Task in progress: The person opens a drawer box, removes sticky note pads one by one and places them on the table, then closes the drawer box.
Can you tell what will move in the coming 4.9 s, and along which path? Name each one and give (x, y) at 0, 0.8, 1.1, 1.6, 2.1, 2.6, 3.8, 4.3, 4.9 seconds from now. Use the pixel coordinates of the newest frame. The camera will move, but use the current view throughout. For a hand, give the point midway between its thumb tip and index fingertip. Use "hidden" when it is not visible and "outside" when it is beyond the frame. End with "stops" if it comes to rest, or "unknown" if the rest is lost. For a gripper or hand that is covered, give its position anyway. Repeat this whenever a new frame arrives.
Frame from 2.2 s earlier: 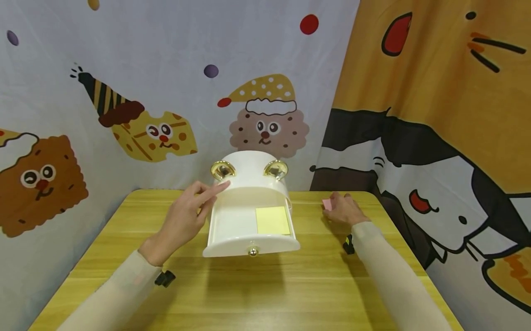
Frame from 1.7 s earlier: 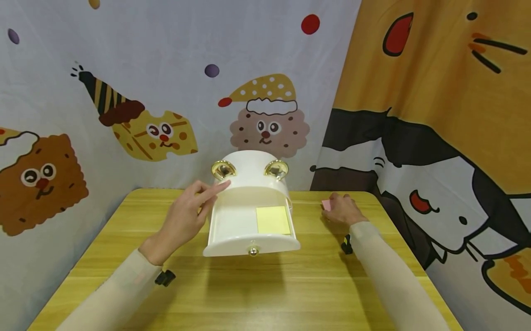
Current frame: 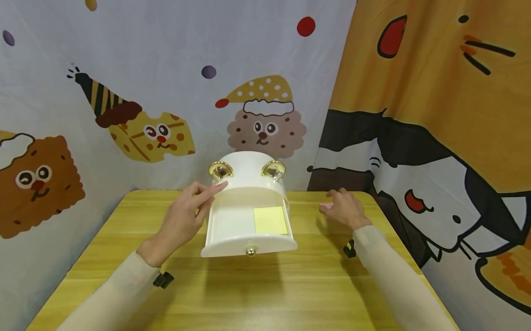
right hand: (326, 201) (319, 194) (317, 194) (309, 195) (295, 201) (275, 209) (262, 226) stops

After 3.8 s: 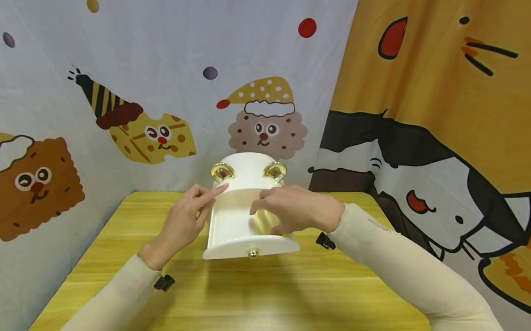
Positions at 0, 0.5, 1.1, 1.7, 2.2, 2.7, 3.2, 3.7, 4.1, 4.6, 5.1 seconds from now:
yellow sticky note pad: (269, 222) (269, 222) (266, 223) (266, 223) (266, 223) (267, 223) (266, 223) (267, 222) (267, 219) (267, 214) (268, 209)
right hand: (264, 228) (263, 230) (261, 228) (260, 230) (261, 230) (261, 230) (259, 232) (260, 231) (259, 227) (259, 221) (260, 216)

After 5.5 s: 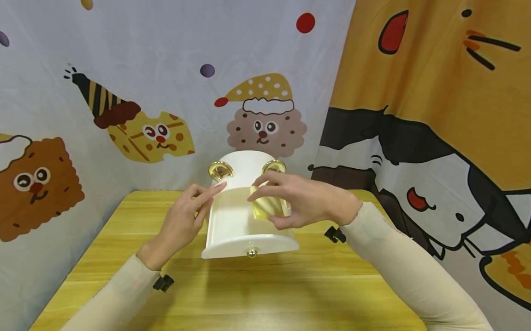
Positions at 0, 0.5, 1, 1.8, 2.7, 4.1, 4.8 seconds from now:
yellow sticky note pad: (268, 205) (276, 201) (289, 197) (308, 194) (321, 198) (333, 213) (335, 219)
right hand: (261, 212) (270, 207) (284, 202) (302, 197) (318, 199) (329, 212) (332, 216)

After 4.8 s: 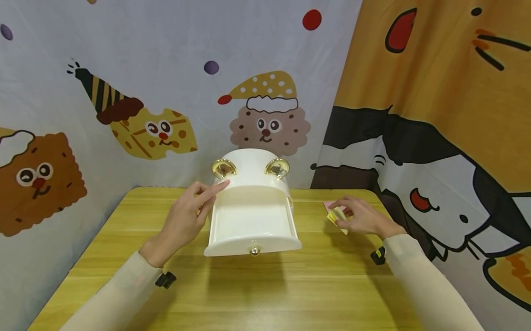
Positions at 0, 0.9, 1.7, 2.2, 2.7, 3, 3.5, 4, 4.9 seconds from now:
yellow sticky note pad: (338, 219) (344, 223) (345, 227) (342, 228) (340, 230) (339, 230) (338, 231) (345, 233) (345, 233)
right hand: (335, 216) (338, 220) (340, 224) (340, 223) (338, 226) (339, 227) (340, 228) (343, 222) (334, 217)

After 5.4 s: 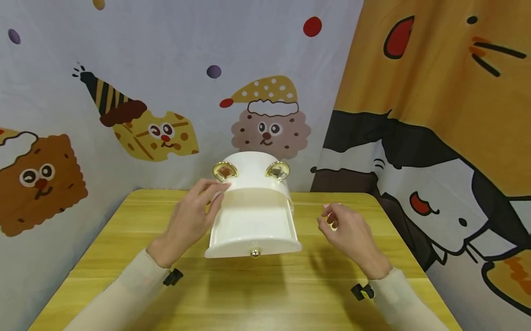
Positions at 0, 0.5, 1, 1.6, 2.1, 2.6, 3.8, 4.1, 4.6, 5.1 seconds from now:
right hand: (323, 220) (316, 219) (308, 222) (299, 229) (287, 242) (276, 250) (252, 260) (252, 260) (252, 253) (251, 241)

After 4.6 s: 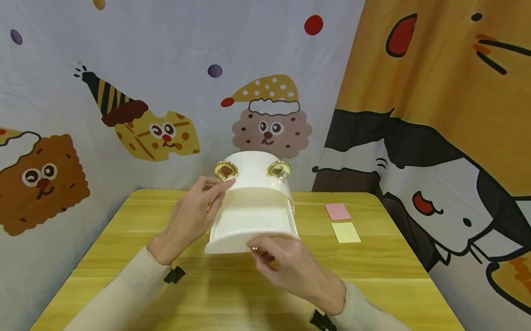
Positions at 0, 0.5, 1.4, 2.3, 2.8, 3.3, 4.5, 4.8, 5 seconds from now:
white drawer with gold knob: (253, 228) (253, 220) (253, 207) (254, 201) stops
left hand: (230, 188) (229, 189) (228, 189) (229, 190) (233, 192) (233, 193) (238, 192) stops
right hand: (252, 253) (252, 241) (251, 221) (250, 211) (250, 209) (250, 210) (249, 230) stops

